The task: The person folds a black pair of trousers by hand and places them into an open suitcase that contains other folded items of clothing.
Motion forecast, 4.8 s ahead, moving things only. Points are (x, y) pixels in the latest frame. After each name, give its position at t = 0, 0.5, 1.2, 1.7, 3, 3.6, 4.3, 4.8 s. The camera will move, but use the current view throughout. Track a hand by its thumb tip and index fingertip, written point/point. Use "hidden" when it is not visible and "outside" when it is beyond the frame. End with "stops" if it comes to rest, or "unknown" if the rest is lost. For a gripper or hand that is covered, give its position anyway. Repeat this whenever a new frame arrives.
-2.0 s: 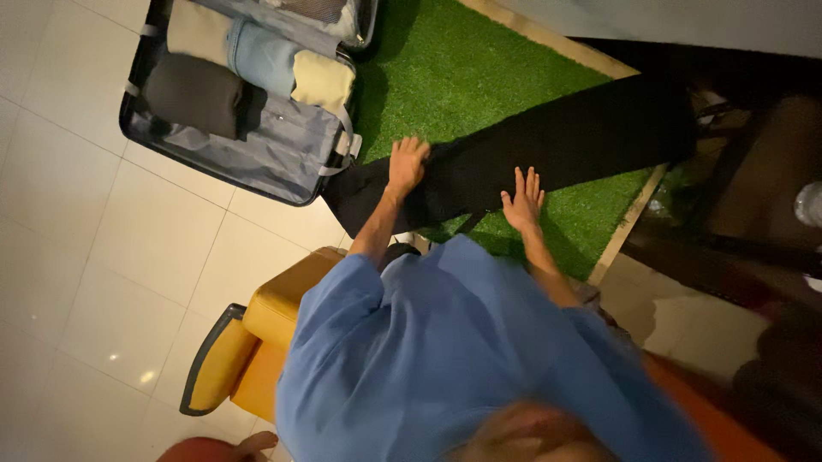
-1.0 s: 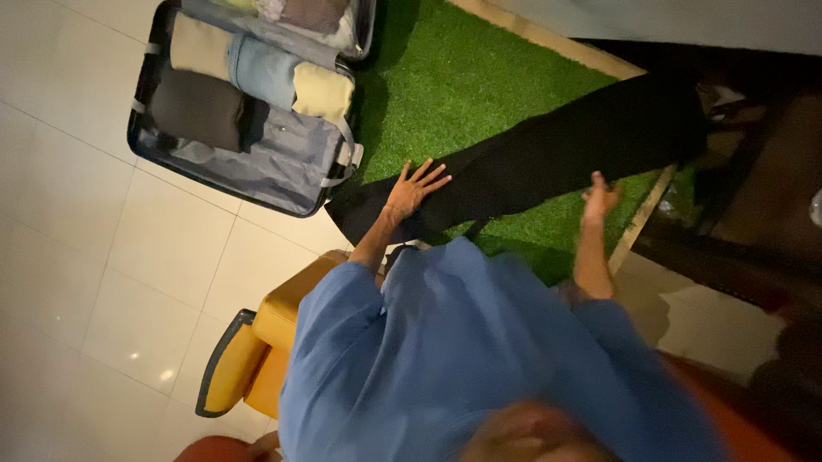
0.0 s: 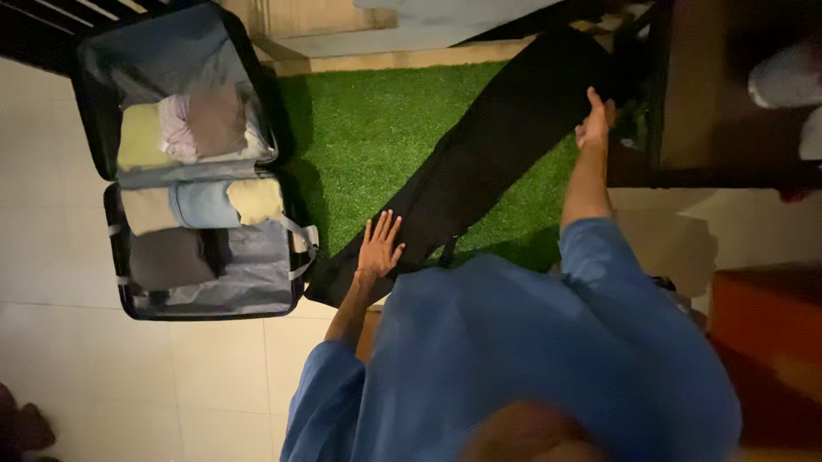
black trousers: (478, 159) (482, 157) (485, 147) (476, 142) (415, 194) (406, 204) (456, 193) (472, 188)
left hand: (404, 243)/(399, 215) (410, 241)/(400, 210) (413, 237)/(403, 207) (410, 231)/(403, 200) (356, 223)/(357, 216) (342, 240)/(334, 243) (380, 198)/(370, 193) (409, 180)/(402, 177)
right hand: (590, 81)/(609, 91) (602, 82)/(607, 90) (634, 56)/(641, 47) (606, 71)/(600, 51) (414, 239)/(404, 221) (448, 171)/(465, 149) (509, 168)/(543, 152) (510, 170)/(534, 153)

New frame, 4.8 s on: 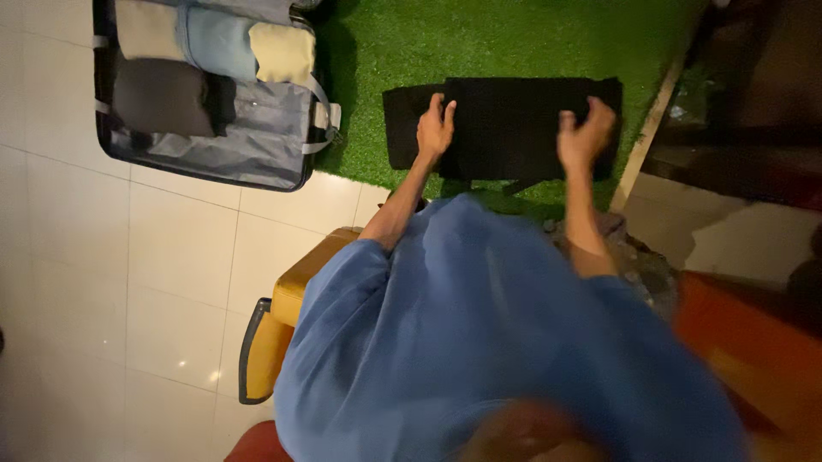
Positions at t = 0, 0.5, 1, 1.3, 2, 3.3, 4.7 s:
black trousers: (509, 130) (504, 123) (495, 123) (493, 123) (480, 111) (414, 79) (413, 99)
left hand: (452, 102)/(443, 99) (408, 101)/(400, 99) (405, 105)/(397, 105) (401, 104)/(391, 102) (388, 64)/(378, 63) (400, 120)/(391, 116) (385, 112)/(372, 103)
right hand: (563, 110)/(592, 95) (448, 142)/(461, 104) (530, 124)/(561, 91) (558, 116)/(603, 92) (543, 107)/(558, 112) (480, 118)/(493, 112) (453, 95)/(454, 88)

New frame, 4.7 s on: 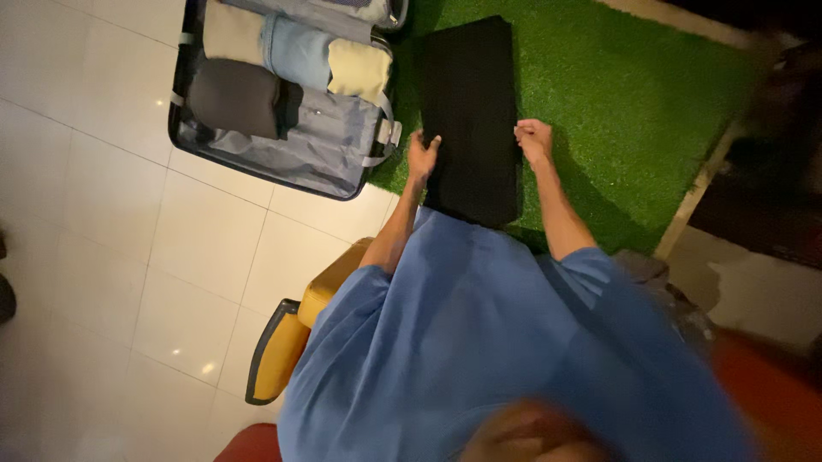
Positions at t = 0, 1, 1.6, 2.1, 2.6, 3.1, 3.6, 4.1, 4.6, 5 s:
black trousers: (470, 121) (469, 115) (468, 109) (476, 108) (534, 69) (535, 76) (530, 101) stops
left hand: (441, 130)/(429, 120) (433, 117)/(435, 113) (436, 132)/(421, 145) (442, 126)/(436, 125) (480, 74)/(477, 78) (485, 112)/(469, 117) (482, 146)/(464, 142) (478, 158)/(461, 155) stops
right hand: (511, 122)/(512, 115) (497, 107)/(506, 99) (490, 103)/(510, 102) (504, 96)/(512, 91) (566, 68)/(579, 66) (542, 130)/(547, 131) (537, 151)/(557, 148) (548, 118)/(564, 108) (552, 109)/(562, 99) (561, 109)/(573, 101)

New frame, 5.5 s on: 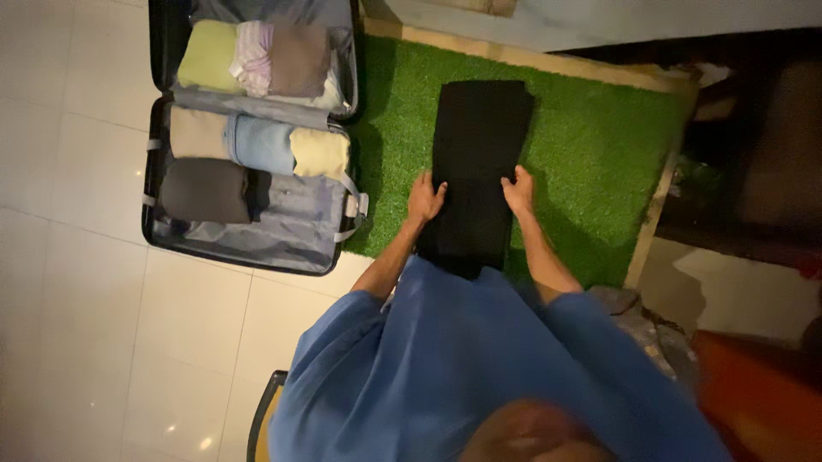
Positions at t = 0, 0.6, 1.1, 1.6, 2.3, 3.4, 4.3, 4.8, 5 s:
left hand: (446, 181)/(432, 170) (451, 124)/(442, 120) (445, 121)/(439, 115) (441, 175)/(429, 168) (457, 246)/(460, 224) (442, 246)/(442, 219) (446, 187)/(429, 202) (445, 203)/(434, 176) (452, 210)/(462, 190)
right hand: (500, 176)/(505, 168) (514, 114)/(530, 102) (521, 105)/(526, 95) (509, 159)/(520, 152) (473, 250)/(486, 220) (494, 245)/(493, 230) (500, 187)/(516, 192) (498, 194)/(515, 193) (497, 196)/(513, 193)

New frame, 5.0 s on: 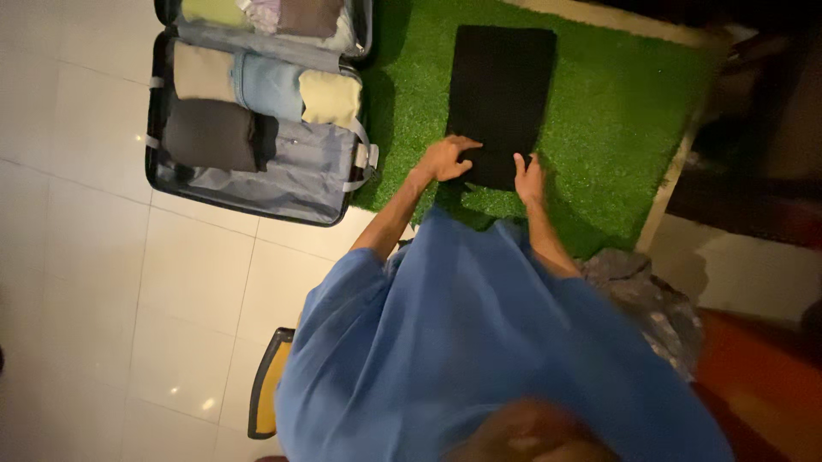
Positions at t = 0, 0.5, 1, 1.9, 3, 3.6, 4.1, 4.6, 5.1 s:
black trousers: (498, 110) (495, 113) (492, 116) (493, 107) (487, 128) (485, 132) (486, 136) (483, 140) (478, 148)
left hand: (467, 162)/(479, 140) (460, 140)/(452, 139) (456, 154)/(441, 156) (453, 143)/(459, 127) (462, 152)/(441, 146) (466, 162)/(431, 128) (470, 158)/(453, 139) (456, 143)/(443, 137) (449, 134)/(440, 151)
right hand: (515, 149)/(530, 148) (513, 150)/(531, 151) (506, 167)/(522, 146) (508, 170)/(507, 147) (532, 125)/(537, 135) (518, 136)/(521, 139) (519, 147)/(533, 133) (514, 186)/(517, 143) (503, 180)/(510, 144)

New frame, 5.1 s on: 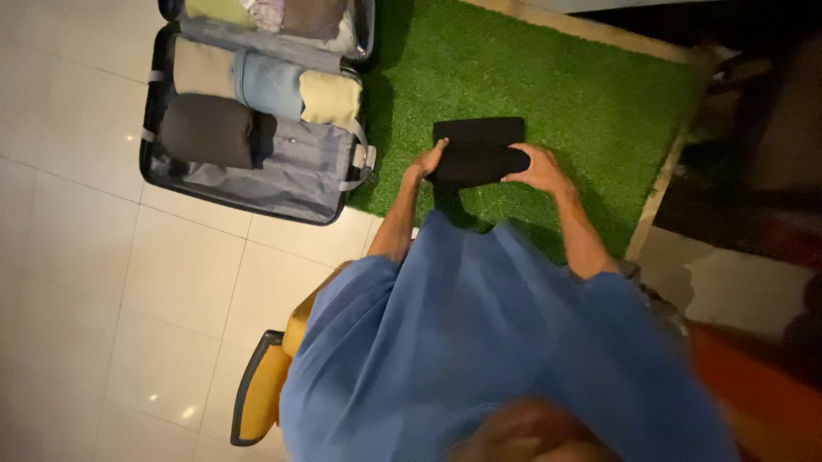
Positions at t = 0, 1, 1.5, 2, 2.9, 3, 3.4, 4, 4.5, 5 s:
black trousers: (479, 151) (479, 168) (480, 168) (469, 166) (481, 158) (484, 160) (484, 164) (466, 172) (428, 175) (385, 189)
left hand: (451, 137)/(441, 154) (439, 169)/(424, 148) (463, 174)/(463, 174) (457, 168)/(452, 161) (480, 176)/(461, 142) (485, 180)/(465, 143) (474, 175)/(465, 145) (442, 170)/(455, 159) (406, 171)/(421, 165) (363, 178)/(384, 182)
right hand: (504, 184)/(511, 148) (499, 162)/(519, 168) (501, 162)/(507, 160) (495, 175)/(498, 168) (486, 168)/(489, 145) (487, 167)/(490, 146) (491, 166)/(489, 144) (481, 168)/(474, 145) (441, 167)/(435, 146) (399, 174)/(394, 164)

